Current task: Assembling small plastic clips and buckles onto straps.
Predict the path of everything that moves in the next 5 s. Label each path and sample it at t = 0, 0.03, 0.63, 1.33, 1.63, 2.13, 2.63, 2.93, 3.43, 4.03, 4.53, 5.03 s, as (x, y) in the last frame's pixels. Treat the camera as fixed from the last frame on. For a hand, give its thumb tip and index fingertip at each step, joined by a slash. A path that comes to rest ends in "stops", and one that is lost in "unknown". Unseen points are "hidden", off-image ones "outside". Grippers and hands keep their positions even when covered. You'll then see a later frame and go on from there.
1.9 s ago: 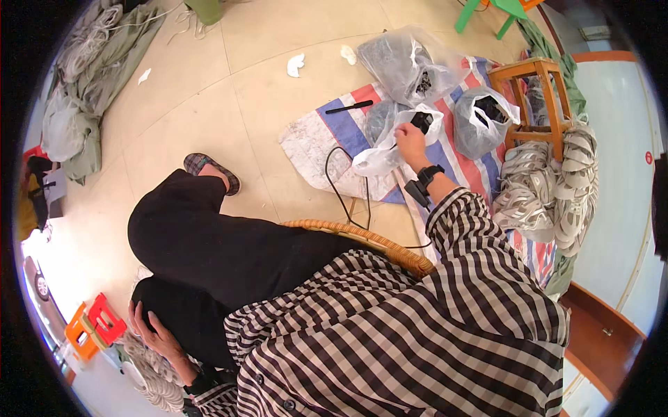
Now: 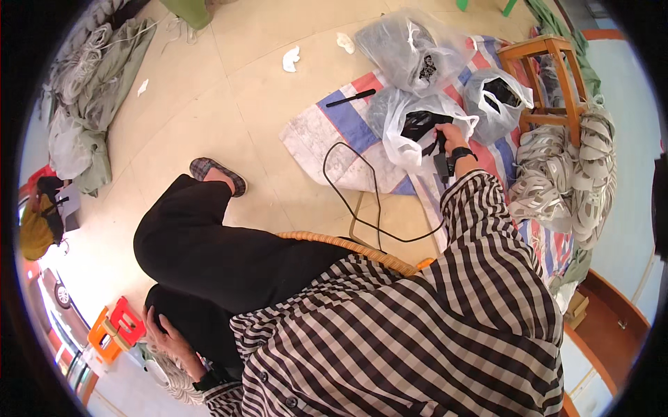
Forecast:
bundle of black straps: (436, 142) (437, 140) (423, 147) (268, 140) (124, 299) (194, 350) (208, 346) (204, 347) (204, 345) (214, 346) (216, 349) (192, 355)
left hand: (158, 317)/(149, 310) (159, 316)/(150, 308) (160, 317)/(151, 308) (200, 326)/(190, 303) (144, 347)/(137, 290) (172, 332)/(177, 320) (184, 330)/(186, 315) (175, 341)/(176, 311) (189, 331)/(198, 323) (222, 339)/(217, 324) (225, 337)/(223, 321) (175, 353)/(175, 349)
right hand: (432, 124)/(432, 125) (434, 121)/(434, 123) (416, 123)/(414, 129) (276, 160)/(276, 163) (136, 311)/(146, 311) (211, 363)/(210, 354) (232, 355)/(232, 342) (227, 354)/(226, 346) (221, 351)/(221, 344) (130, 309)/(131, 294) (158, 332)/(168, 331) (134, 300)/(142, 294)

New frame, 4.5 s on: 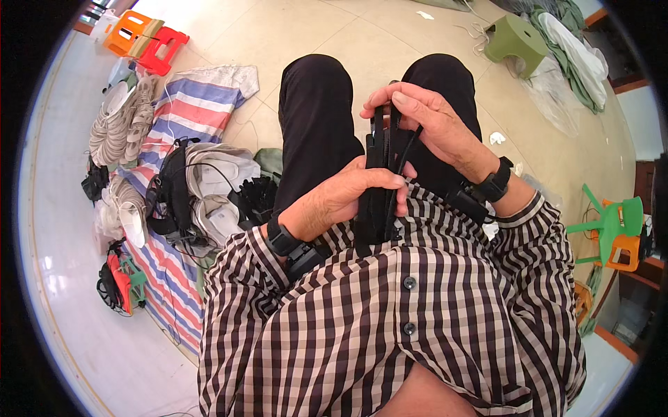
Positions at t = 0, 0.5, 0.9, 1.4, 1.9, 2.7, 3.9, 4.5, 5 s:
bundle of black straps: (380, 172) (305, 132) (232, 143) (238, 212) (283, 190) (279, 195) hidden hidden hidden
single black strap: (488, 199) (488, 199) (488, 199) (488, 199) (488, 199) (488, 199) (488, 199) (484, 201) (473, 164)
left hand: (402, 180)/(411, 174) (306, 106)/(318, 106) (244, 133)/(250, 132) (252, 220)/(250, 218) (283, 212)/(293, 202) (288, 232)/(296, 220) (316, 113)/(323, 102) (298, 107)/(299, 99) (408, 114)/(415, 100)
right hand: (401, 93)/(373, 102) (433, 70)/(408, 71) (429, 91)/(413, 91) (418, 96)/(406, 94) (415, 108)/(407, 107) (444, 96)/(427, 93) (477, 212)/(477, 214) (486, 205)/(489, 203) (476, 179)/(475, 177)

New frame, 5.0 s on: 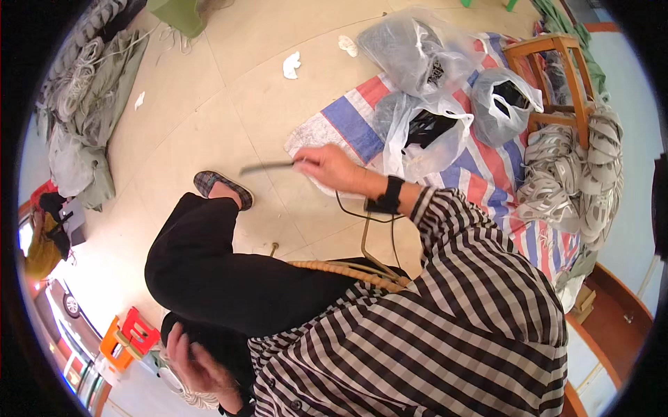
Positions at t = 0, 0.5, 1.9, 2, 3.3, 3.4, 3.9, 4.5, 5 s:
single black strap: (280, 165) (266, 282) (204, 366) (205, 366) (199, 359) (197, 356) stops
left hand: (192, 344)/(179, 332) (254, 297)/(257, 278) (208, 353)/(207, 347) (207, 355)/(206, 349) (205, 358)/(200, 359) (204, 356)/(199, 357) stops
right hand: (301, 167)/(300, 163) (286, 266)/(277, 247) (379, 129)/(382, 122) (374, 142)/(375, 136) (177, 278)/(150, 265) (182, 276)/(151, 264) (193, 277)/(154, 263) (198, 279)/(155, 267) (198, 284)/(157, 272)

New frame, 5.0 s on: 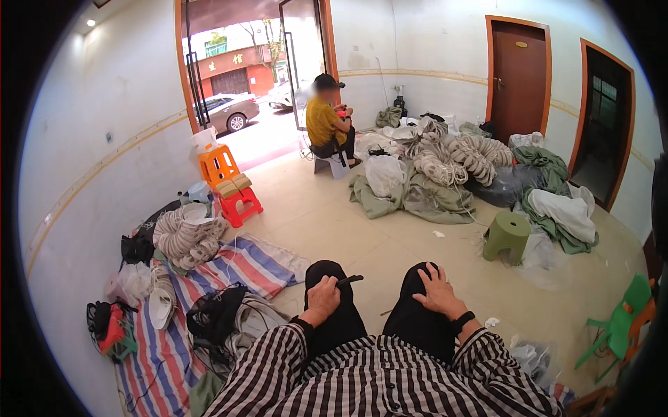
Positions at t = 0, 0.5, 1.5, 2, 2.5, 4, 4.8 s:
single black strap: (340, 283) (344, 289) (346, 287) (343, 286) (342, 284) (337, 264) (368, 257)
left hand: (335, 287)/(334, 284) (337, 294)/(338, 289) (339, 291)/(342, 287) (338, 288)/(339, 285) (335, 288)/(336, 284) (343, 277)/(344, 277) (374, 267)/(377, 267)

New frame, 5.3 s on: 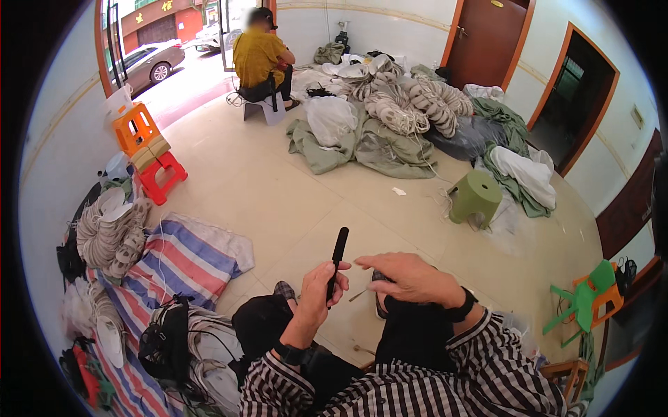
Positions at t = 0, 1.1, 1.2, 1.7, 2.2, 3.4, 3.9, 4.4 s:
white plastic bag of straps: (500, 346) (500, 346) (500, 346) (500, 346) (500, 346) (480, 355) (500, 357) (491, 354)
single black strap: (336, 263) (270, 268) (270, 268) (280, 272) (289, 270) (352, 300) (347, 311) hidden
left hand: (330, 265)/(346, 267) (275, 268)/(280, 261) (279, 269)/(283, 263) (291, 271)/(294, 266) (294, 275)/(296, 272) (354, 308)/(354, 308) stops
right hand: (375, 285)/(361, 260) (343, 254)/(336, 251) (344, 250)/(337, 247) (336, 257)/(330, 252) (371, 242)/(361, 238) (480, 381)/(481, 380) (523, 359)/(524, 358) (518, 347)/(520, 347)

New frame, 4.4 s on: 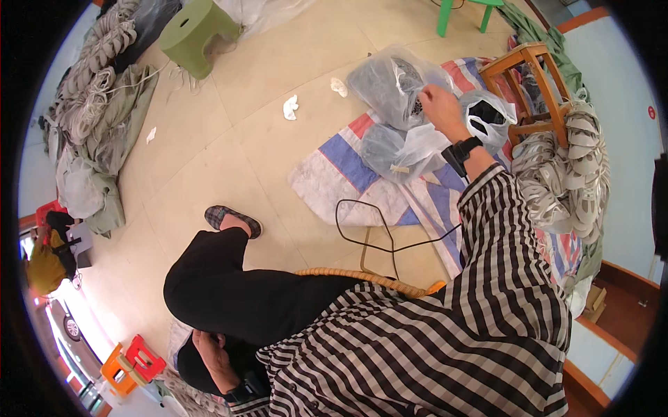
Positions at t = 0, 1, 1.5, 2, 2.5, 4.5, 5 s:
single black strap: hidden hidden hidden hidden hidden (194, 348) (198, 373)
handful of small buckles: hidden hidden hidden hidden hidden (430, 108) (415, 110)
left hand: (207, 321)/(208, 317) (217, 333)/(217, 332) (222, 333)/(223, 331) (220, 340)/(218, 337) (213, 338)/(211, 333) (205, 349)/(205, 344) (208, 373)/(205, 367)
right hand: (421, 99)/(426, 94) (420, 113)/(423, 112) (411, 97)/(413, 97) (421, 101)/(420, 99) (411, 107)/(413, 109) (432, 108)/(429, 106) (406, 95)/(408, 100)

